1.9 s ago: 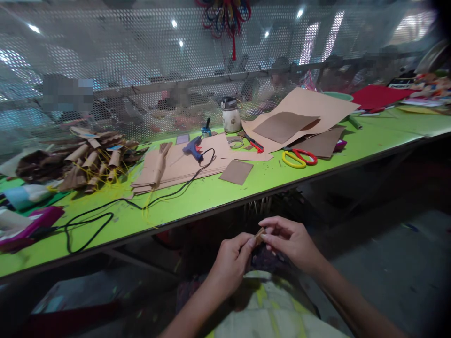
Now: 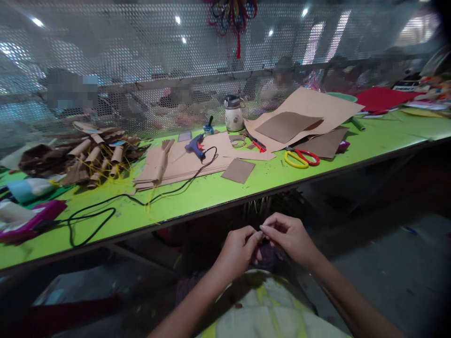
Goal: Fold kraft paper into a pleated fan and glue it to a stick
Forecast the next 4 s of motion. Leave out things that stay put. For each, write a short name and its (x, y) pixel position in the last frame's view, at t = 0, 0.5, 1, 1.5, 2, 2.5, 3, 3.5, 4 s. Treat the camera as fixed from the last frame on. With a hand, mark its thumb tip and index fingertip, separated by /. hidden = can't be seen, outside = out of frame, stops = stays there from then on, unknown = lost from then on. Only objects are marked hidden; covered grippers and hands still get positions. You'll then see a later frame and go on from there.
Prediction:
pleated kraft paper strip: (260, 238) (260, 235) (261, 238) (260, 232) (256, 236) (251, 231) (230, 197) (227, 185) (224, 188)
left hand: (262, 232)/(263, 248) (266, 236)/(262, 247) (258, 237)/(255, 252) (240, 239)/(242, 252) (248, 240)/(251, 241) (249, 231)/(251, 238) (228, 197)/(229, 204) (226, 186)/(227, 189) (219, 187)/(219, 193)
right hand: (262, 229)/(265, 233) (262, 226)/(266, 231) (263, 228)/(269, 235) (273, 217)/(278, 222) (267, 223)/(267, 226) (258, 217)/(254, 213) (234, 194)/(233, 196) (229, 186)/(230, 187) (229, 184)/(235, 190)

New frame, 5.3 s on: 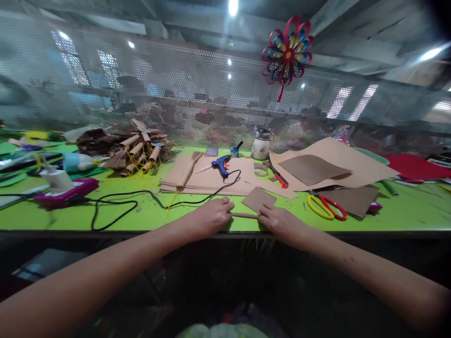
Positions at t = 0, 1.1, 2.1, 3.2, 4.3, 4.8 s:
pleated kraft paper strip: (245, 215) (253, 213) (248, 204) (250, 209) stops
left hand: (229, 220)/(227, 222) (240, 212)/(236, 214) (239, 207)/(244, 202) (242, 209)/(237, 217) (239, 204)/(231, 213) (238, 204)/(231, 213)
right hand: (267, 221)/(260, 223) (276, 221)/(267, 209) (260, 211)/(258, 201) (260, 212)/(259, 199) (258, 216)/(256, 201) (258, 215)/(255, 201)

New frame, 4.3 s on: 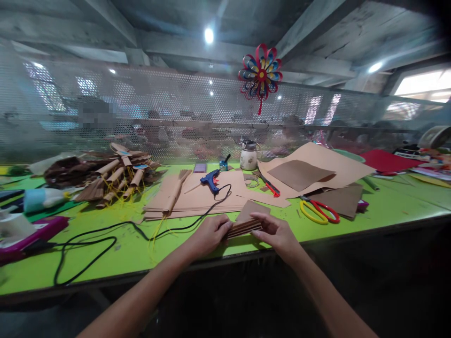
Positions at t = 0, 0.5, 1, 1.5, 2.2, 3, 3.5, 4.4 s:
pleated kraft paper strip: (244, 228) (244, 228) (244, 228) (243, 229) (245, 226) (245, 227) (257, 194) (253, 192)
small kraft paper square: (253, 210) (253, 210) (253, 210) (253, 210) (253, 210) (253, 210) (253, 210) (243, 202)
left hand: (233, 224)/(225, 235) (232, 224)/(225, 235) (233, 224)/(226, 236) (234, 225)/(226, 236) (238, 237)/(238, 236) (234, 231)/(241, 230) (228, 224)/(228, 226) (246, 194)/(245, 199)
right hand: (254, 234)/(250, 217) (254, 234)/(250, 218) (253, 234)/(250, 218) (254, 233)/(249, 218) (255, 231)/(250, 218) (255, 229)/(255, 232) (273, 196)/(271, 192) (242, 215)/(240, 214)

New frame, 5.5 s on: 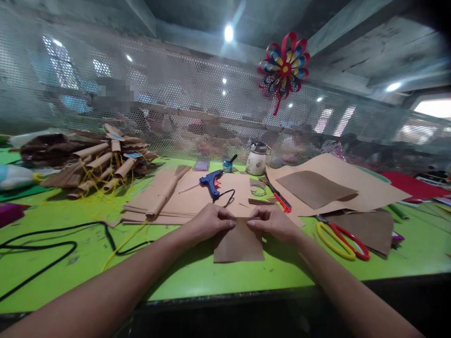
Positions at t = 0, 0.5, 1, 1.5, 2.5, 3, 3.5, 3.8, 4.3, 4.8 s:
small kraft paper square: (239, 241) (246, 234) (252, 232) (245, 248) (249, 253) (242, 251) (247, 249) (248, 255) (252, 254) (248, 253)
left hand: (238, 226)/(237, 227) (240, 217)/(238, 214) (242, 216)/(236, 212) (244, 217)/(246, 229) (249, 228)/(237, 239) (247, 215)/(246, 232) (243, 214)/(250, 228) (250, 226)/(257, 229) (253, 224)/(245, 239) (251, 226)/(251, 237)
right hand: (247, 225)/(252, 225) (252, 217)/(254, 213) (261, 214)/(262, 210) (253, 226)/(252, 223) (258, 226)/(255, 222) (250, 227)/(246, 223) (253, 221)/(251, 217) (255, 225)/(252, 220) (258, 224)/(256, 221) (255, 223)/(250, 219)

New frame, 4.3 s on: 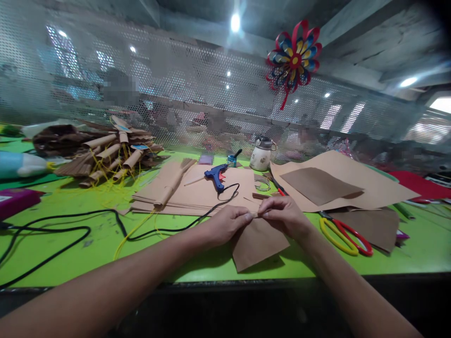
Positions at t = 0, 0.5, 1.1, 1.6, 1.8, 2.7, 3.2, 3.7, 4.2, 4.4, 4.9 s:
small kraft paper square: (258, 243) (254, 242) (254, 243) (252, 245) (249, 247) (248, 246) (250, 243) (250, 244) (253, 231) stops
left hand: (258, 216)/(250, 231) (257, 218)/(256, 229) (256, 216)/(259, 227) (259, 218)/(254, 232) (259, 220)/(255, 233) (253, 217)/(248, 231) (252, 217)/(244, 229) (252, 216)/(243, 227) (252, 213)/(239, 225) (251, 214)/(239, 226) (251, 215)/(235, 229)
right hand: (263, 216)/(261, 214) (260, 216)/(255, 211) (261, 216)/(257, 212) (259, 216)/(255, 213) (260, 218)/(255, 217) (253, 217)/(251, 219) (255, 209)/(261, 221) (253, 211)/(256, 218) (258, 204)/(263, 212) stops

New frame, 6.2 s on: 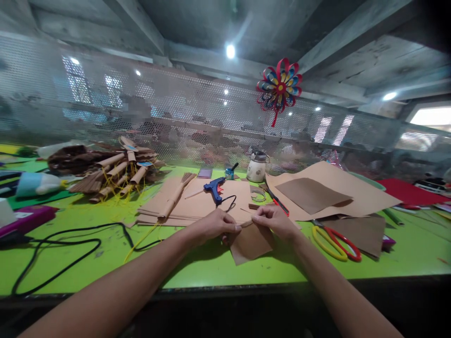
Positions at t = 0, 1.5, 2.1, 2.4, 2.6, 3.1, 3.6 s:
small kraft paper square: (250, 242) (256, 241) (256, 233) (256, 234) (255, 238) (252, 243) (248, 244)
left hand: (245, 230)/(234, 240) (240, 231)/(243, 226) (238, 217)/(236, 214) (235, 219)/(236, 217) (234, 219)/(234, 221) (244, 227)/(239, 226) (241, 226)/(232, 232)

